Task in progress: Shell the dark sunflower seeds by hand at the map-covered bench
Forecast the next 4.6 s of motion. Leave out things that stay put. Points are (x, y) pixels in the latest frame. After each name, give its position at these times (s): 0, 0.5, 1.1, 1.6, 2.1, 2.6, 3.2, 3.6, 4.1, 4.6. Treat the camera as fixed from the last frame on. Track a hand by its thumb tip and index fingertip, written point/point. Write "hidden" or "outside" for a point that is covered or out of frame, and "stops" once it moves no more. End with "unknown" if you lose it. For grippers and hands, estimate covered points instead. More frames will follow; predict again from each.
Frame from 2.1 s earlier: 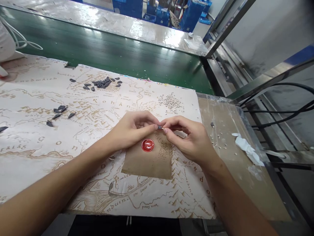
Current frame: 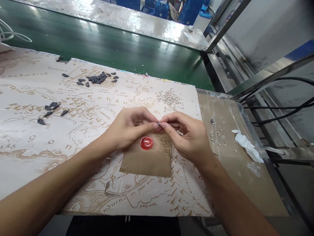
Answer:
dark seed-shaped piece: (159, 125) (159, 125) (155, 117) hidden hidden hidden hidden hidden hidden hidden
left hand: (165, 127)/(159, 125) (165, 128)/(159, 126) (159, 118)/(155, 114) (125, 99)/(121, 97) (62, 118)/(64, 117) (107, 90)/(107, 86) (115, 85)/(115, 84) (116, 85)/(120, 87) (120, 87)/(121, 89) (118, 91)/(121, 92)
right hand: (160, 124)/(161, 125) (160, 125)/(160, 126) (165, 118)/(163, 116) (188, 100)/(188, 106) (166, 98)/(170, 105) (223, 100)/(195, 119) (192, 116)/(197, 129) (194, 102)/(199, 113) (165, 111)/(166, 112) unknown

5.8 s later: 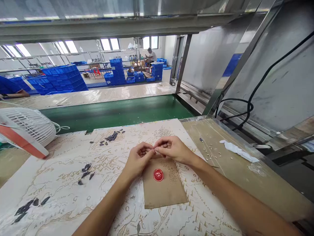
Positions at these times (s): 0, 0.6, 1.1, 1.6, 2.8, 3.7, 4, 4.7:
right hand: (154, 151)/(155, 149) (154, 150)/(155, 149) (164, 174)/(162, 178) (165, 174)/(165, 179) (154, 147)/(157, 147) (153, 149)/(155, 150) (153, 150)/(154, 150) (169, 136)/(167, 137)

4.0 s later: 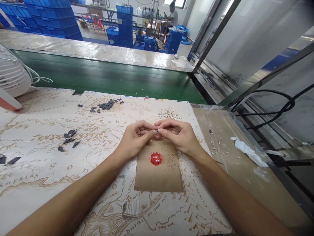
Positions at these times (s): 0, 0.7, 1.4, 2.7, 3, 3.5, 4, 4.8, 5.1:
left hand: (160, 131)/(157, 131) (157, 127)/(154, 126) (113, 129)/(111, 129) (120, 118)/(121, 123) (145, 123)/(146, 128) (159, 136)/(160, 138) (158, 134)/(157, 137) (150, 130)/(148, 130) (148, 131)/(150, 128)
right hand: (157, 130)/(158, 131) (177, 119)/(173, 119) (166, 124)/(163, 126) (167, 125)/(170, 127) (165, 125)/(167, 126) (158, 132)/(161, 133) (156, 133)/(158, 133) (158, 156)/(160, 160) (157, 157)/(159, 161)

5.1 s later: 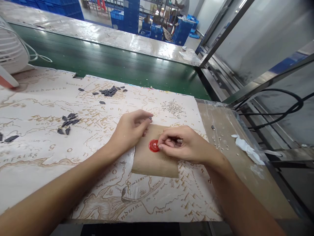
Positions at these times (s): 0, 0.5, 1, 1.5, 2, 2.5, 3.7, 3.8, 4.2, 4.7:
dark seed-shaped piece: hidden hidden (160, 125) (162, 125) (161, 126) (160, 128) (158, 121) (156, 120) (150, 116) (162, 126)
left hand: (152, 121)/(154, 117) (156, 121)/(155, 121) (162, 126)/(160, 126) (164, 127)/(160, 126) (163, 128)/(160, 128) (163, 129)/(160, 129) (161, 123)/(157, 123) (158, 122)/(154, 121) (150, 119)/(149, 119) (163, 126)/(160, 126)
right hand: (160, 146)/(161, 150) (164, 133)/(165, 136) (166, 121)/(167, 123) (162, 123)/(165, 125) (161, 125)/(163, 126) (159, 126)/(161, 126) (181, 108)/(178, 109) (186, 109)/(183, 108) (181, 116)/(178, 116) (164, 126)/(164, 124)

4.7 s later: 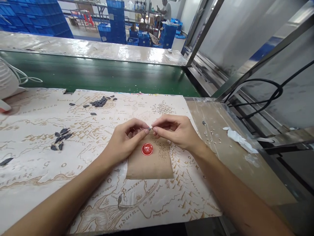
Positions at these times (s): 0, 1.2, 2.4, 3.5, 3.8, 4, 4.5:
dark seed-shaped piece: (150, 129) (149, 131) (135, 118) hidden hidden hidden hidden
left hand: (150, 130)/(149, 130) (150, 131)/(149, 131) (135, 120)/(135, 119) (149, 125)/(148, 126) (173, 120)/(168, 125) (168, 121)/(164, 127) (160, 121)/(157, 130)
right hand: (151, 130)/(151, 128) (148, 130)/(149, 130) (176, 117)/(172, 119) (160, 119)/(163, 122) (164, 114)/(167, 119) (162, 117)/(164, 120) (158, 121)/(161, 123)

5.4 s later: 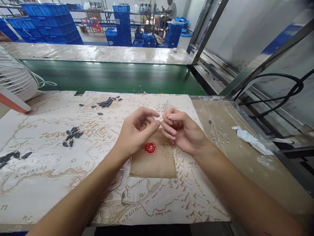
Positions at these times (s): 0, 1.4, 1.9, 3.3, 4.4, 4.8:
left hand: (162, 121)/(160, 120) (150, 120)/(152, 120) (146, 120)/(148, 125) (144, 121)/(145, 128) (143, 121)/(149, 122) (146, 121)/(150, 124)
right hand: (166, 117)/(170, 120) (158, 124)/(151, 117) (155, 126)/(146, 119) (157, 130)/(145, 120) (161, 127)/(150, 119) (161, 127)/(152, 120)

